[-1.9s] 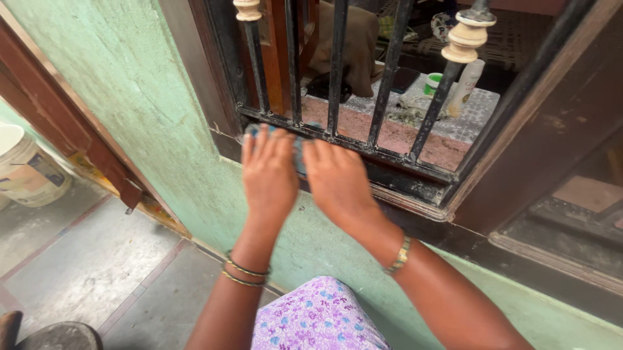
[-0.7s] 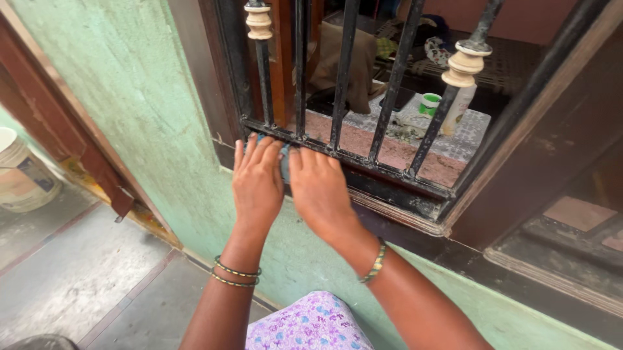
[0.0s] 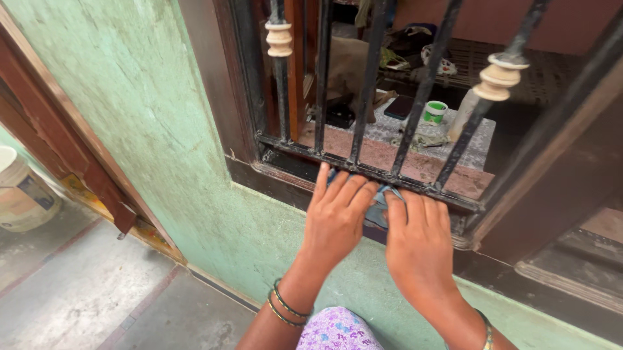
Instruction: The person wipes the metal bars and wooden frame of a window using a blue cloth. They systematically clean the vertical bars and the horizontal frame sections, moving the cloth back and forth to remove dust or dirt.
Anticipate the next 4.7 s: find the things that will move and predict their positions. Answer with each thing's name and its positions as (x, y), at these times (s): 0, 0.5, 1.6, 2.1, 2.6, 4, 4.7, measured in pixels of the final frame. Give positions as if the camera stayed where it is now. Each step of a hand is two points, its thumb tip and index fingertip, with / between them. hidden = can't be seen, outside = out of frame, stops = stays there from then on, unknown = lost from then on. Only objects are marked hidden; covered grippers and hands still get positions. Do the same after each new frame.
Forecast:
blue cleaning cloth: (378, 204) (304, 173) stops
left hand: (369, 200)/(374, 182) (297, 170)/(297, 155) (303, 173)/(293, 155) (300, 171)/(295, 156) (297, 173)/(293, 156) stops
right hand: (385, 216)/(389, 192) (312, 178)/(314, 167) (312, 181)/(317, 177) (305, 179)/(313, 171) (308, 191)/(313, 166) stops

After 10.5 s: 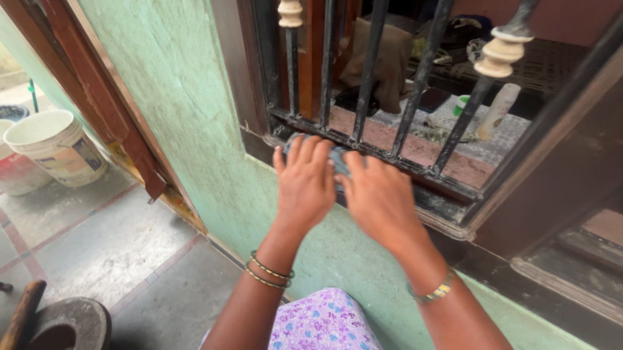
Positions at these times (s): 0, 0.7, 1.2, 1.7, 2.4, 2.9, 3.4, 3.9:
blue cleaning cloth: (337, 162) (374, 169) (323, 152) (391, 184) (430, 114) outside (417, 114) hidden
left hand: (330, 161)/(329, 142) (360, 168)/(364, 147) (317, 146)/(316, 132) (379, 187)/(383, 166) (385, 89)/(385, 75) (403, 108)/(387, 114) (391, 137)/(387, 108) (386, 114)/(385, 108)
right hand: (340, 176)/(352, 165) (386, 187)/(393, 177) (325, 161)/(336, 153) (393, 197)/(400, 181) (454, 127)/(459, 91) outside (421, 136)/(418, 106) unknown

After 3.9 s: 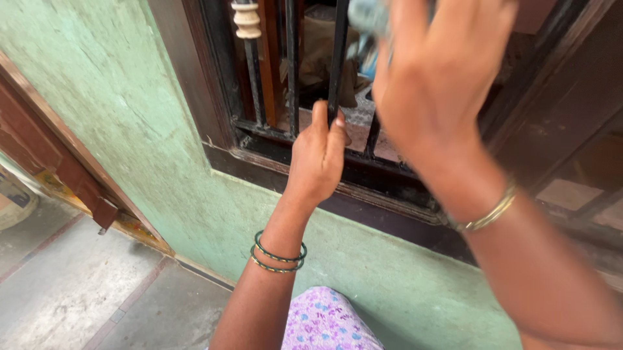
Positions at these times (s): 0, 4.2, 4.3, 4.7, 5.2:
blue cleaning cloth: hidden hidden (251, 13) (275, 117) (258, 103)
left hand: (338, 120)/(337, 113) (250, 97)/(264, 83) (247, 98)/(263, 84) (241, 98)/(267, 90) (264, 104)/(256, 84)

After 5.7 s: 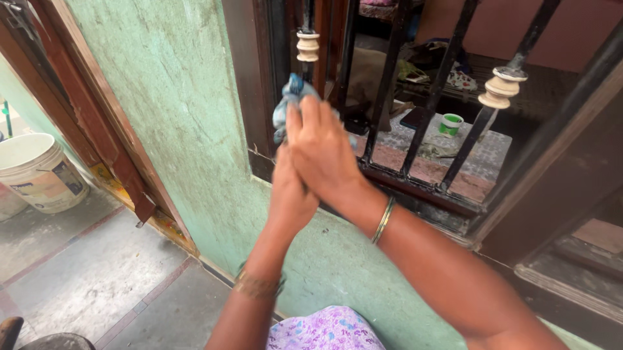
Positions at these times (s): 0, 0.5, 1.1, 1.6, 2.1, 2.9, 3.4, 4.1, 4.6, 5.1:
blue cleaning cloth: (294, 105) (297, 94) (287, 82) (305, 106) (341, 39) (377, 36) (360, 138) (423, 84) (461, 96) (511, 38)
left hand: (312, 168)/(305, 144) (316, 279)/(320, 278) (311, 302)/(317, 289) (315, 245)/(326, 222) (287, 101)/(317, 106) (337, 110)/(319, 113) (342, 115)/(316, 107) (347, 121)/(320, 110) (342, 115)/(314, 104) (342, 120)/(315, 107)
right hand: (300, 128)/(298, 104) (300, 102)/(302, 85) (288, 88)/(298, 83) (328, 114)/(315, 92) (350, 66)/(349, 40) (398, 35)/(402, 20) (372, 155)/(363, 131) (437, 90)/(439, 76) (479, 135)/(472, 102) (569, 47)/(565, 44)

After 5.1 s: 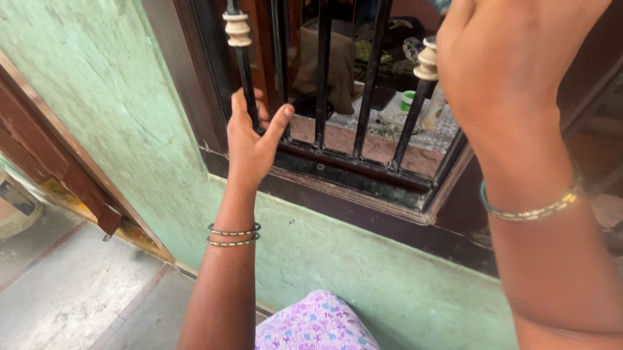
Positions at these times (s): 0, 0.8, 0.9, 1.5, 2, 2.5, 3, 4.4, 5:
blue cleaning cloth: (441, 5) (397, 128) (386, 161) (368, 193) (313, 174) (305, 181) hidden (284, 177) (303, 183)
left hand: (289, 107)/(260, 95) (290, 108)/(261, 95) (291, 108)/(262, 95) (292, 109)/(258, 88) (291, 126)/(292, 124) (279, 125)/(262, 104) (278, 121)/(265, 107) (268, 112)/(255, 96) (273, 114)/(260, 108)
right hand: (498, 12)/(492, 7) (408, 161)/(400, 126) (400, 183)/(391, 151) (379, 216)/(373, 186) (266, 170)/(266, 163) (318, 193)/(317, 175) (263, 173)/(263, 177) (300, 186)/(289, 167) (315, 191)/(309, 171)

